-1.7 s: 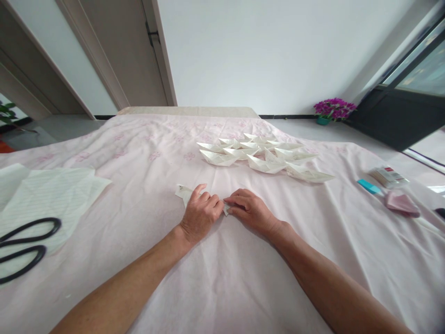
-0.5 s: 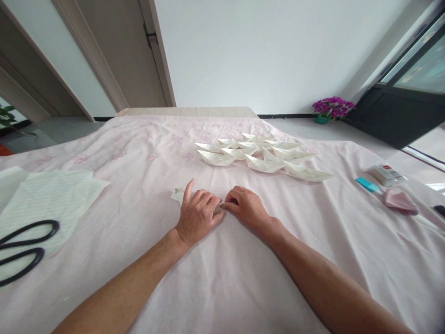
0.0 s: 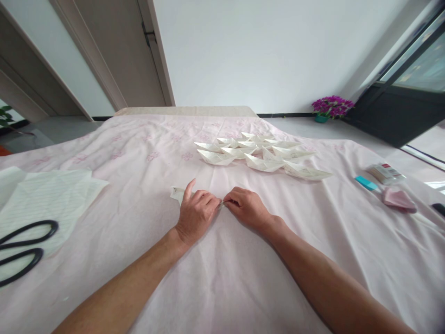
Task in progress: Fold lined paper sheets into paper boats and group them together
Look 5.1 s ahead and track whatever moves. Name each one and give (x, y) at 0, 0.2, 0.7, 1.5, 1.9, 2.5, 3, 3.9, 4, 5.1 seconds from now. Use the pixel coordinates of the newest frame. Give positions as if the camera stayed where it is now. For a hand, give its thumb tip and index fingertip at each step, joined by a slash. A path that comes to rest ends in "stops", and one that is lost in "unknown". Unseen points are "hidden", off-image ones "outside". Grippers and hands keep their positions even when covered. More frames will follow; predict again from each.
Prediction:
left hand: (218, 203)/(220, 204) (217, 203)/(218, 206) (218, 203)/(220, 206) (216, 204)/(217, 209) (213, 203)/(213, 207) (210, 205)/(211, 211) (210, 212)/(215, 212) (198, 209)/(204, 211) (192, 210)/(199, 212) (186, 209)/(198, 200)
right hand: (229, 201)/(225, 205) (229, 201)/(225, 204) (227, 201)/(226, 204) (224, 203)/(224, 207) (221, 204)/(222, 208) (223, 205)/(220, 209) (227, 211)/(218, 209) (215, 211)/(207, 201) (213, 215)/(207, 201) (219, 207)/(210, 204)

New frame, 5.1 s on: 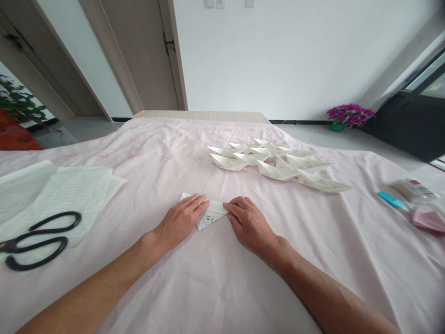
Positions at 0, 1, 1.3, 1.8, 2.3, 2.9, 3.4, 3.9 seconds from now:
folded lined paper sheet: (208, 211) (213, 210) (206, 234) (221, 234) (214, 215) (217, 205) (219, 207) (216, 201)
left hand: (198, 212)/(209, 204) (213, 213)/(216, 217) (232, 205)/(225, 214) (226, 204)/(222, 209) (207, 191)/(203, 198) (206, 192)/(202, 183) (205, 191)/(205, 180) (199, 190)/(193, 189)
right hand: (231, 213)/(222, 209) (230, 210)/(228, 217) (234, 200)/(238, 211) (227, 207)/(231, 214) (226, 216)/(226, 219) (239, 205)/(233, 207) (237, 205)/(233, 209) (240, 198)/(240, 189)

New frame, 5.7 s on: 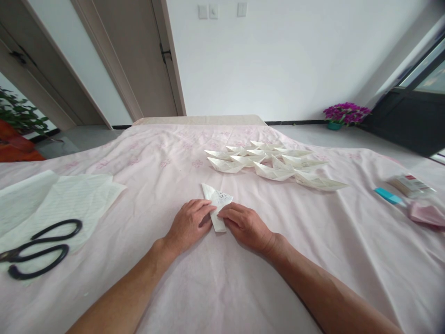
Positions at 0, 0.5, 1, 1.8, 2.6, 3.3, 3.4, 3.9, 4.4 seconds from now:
folded lined paper sheet: (218, 206) (217, 205) (217, 201) (212, 199) (197, 219) (198, 211) stops
left hand: (210, 219)/(217, 209) (213, 221)/(218, 210) (211, 216)/(218, 209) (210, 211)/(214, 203) (198, 203)/(196, 204) (209, 220)/(217, 215) (209, 221)/(218, 216) (209, 223)/(218, 217) (210, 226)/(220, 217)
right hand: (227, 219)/(218, 220) (222, 218)/(216, 219) (224, 218)/(211, 216) (217, 209)/(209, 209) (226, 208)/(218, 207) (233, 218)/(217, 201) (232, 216)/(217, 202) (225, 210)/(218, 204) (227, 212)/(219, 202)

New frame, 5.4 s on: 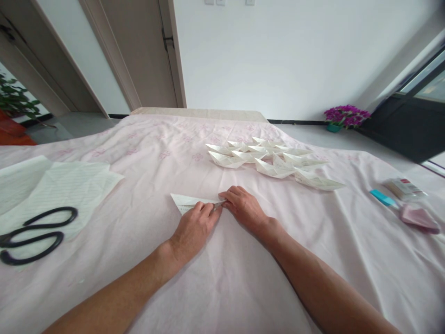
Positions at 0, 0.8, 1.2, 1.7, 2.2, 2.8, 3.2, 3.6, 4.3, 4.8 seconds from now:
left hand: (210, 218)/(220, 208) (213, 216)/(216, 213) (214, 217)/(219, 207) (215, 217)/(221, 206) (214, 217)/(221, 208) (214, 218)/(221, 207) (211, 217)/(220, 209) (214, 210)/(218, 203) (213, 204)/(214, 207) (215, 204)/(216, 207)
right hand: (225, 203)/(220, 198) (229, 205)/(225, 206) (231, 207)/(222, 207) (225, 206)/(217, 201) (226, 204)/(219, 204) (223, 204)/(217, 203) (223, 202)/(217, 203) (223, 201)/(222, 204) (228, 201)/(225, 204) (227, 200)/(227, 203)

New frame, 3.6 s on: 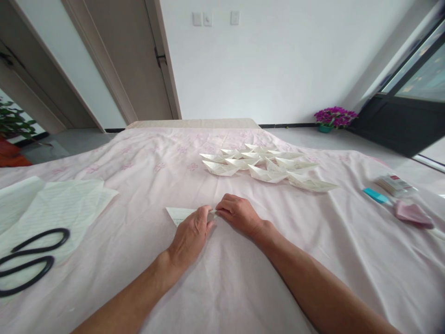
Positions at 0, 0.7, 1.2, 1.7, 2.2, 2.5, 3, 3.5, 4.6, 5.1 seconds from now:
folded lined paper sheet: (188, 216) (188, 215) (188, 215) (187, 215) (188, 215) (188, 215) (188, 216) (187, 215) (201, 222) (199, 224)
left hand: (209, 220)/(213, 213) (209, 214)/(209, 217) (210, 214)/(212, 217) (208, 214)/(210, 218) (208, 218)/(211, 222) (206, 224)/(214, 222) (193, 233)/(207, 224) (191, 237)/(204, 220) (204, 212)/(194, 184) (188, 193)/(182, 182)
right hand: (218, 211)/(218, 213) (224, 210)/(220, 213) (222, 209)/(222, 212) (217, 210)/(219, 213) (223, 212)/(226, 216) (227, 214)/(225, 218) (229, 218)/(225, 220) (214, 212)/(213, 212) (217, 218)/(215, 216) (212, 228)/(212, 220)

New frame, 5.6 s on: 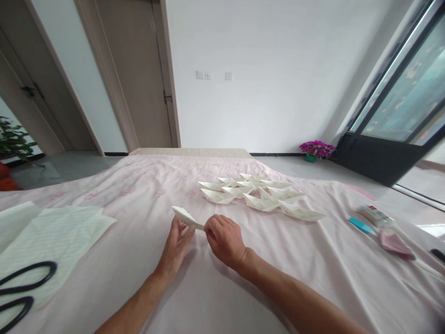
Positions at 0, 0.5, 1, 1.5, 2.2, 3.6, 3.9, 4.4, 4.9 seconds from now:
folded lined paper sheet: (191, 221) (187, 223) (187, 226) (192, 231) (198, 222) (202, 239) stops
left hand: (192, 225)/(186, 212) (192, 228)/(185, 210) (193, 229)/(186, 212) (197, 230)/(186, 212) (195, 228)/(198, 216) (188, 235)/(199, 227) (191, 236)/(201, 231) (188, 242)/(199, 237) (187, 248)/(200, 248)
right hand: (210, 230)/(207, 234) (197, 241)/(199, 243) (198, 241)/(201, 236) (207, 237)/(200, 232) (207, 226)/(202, 220) (215, 233)/(206, 227) (213, 233)/(208, 234) (221, 240)/(211, 242) (219, 248)/(209, 252)

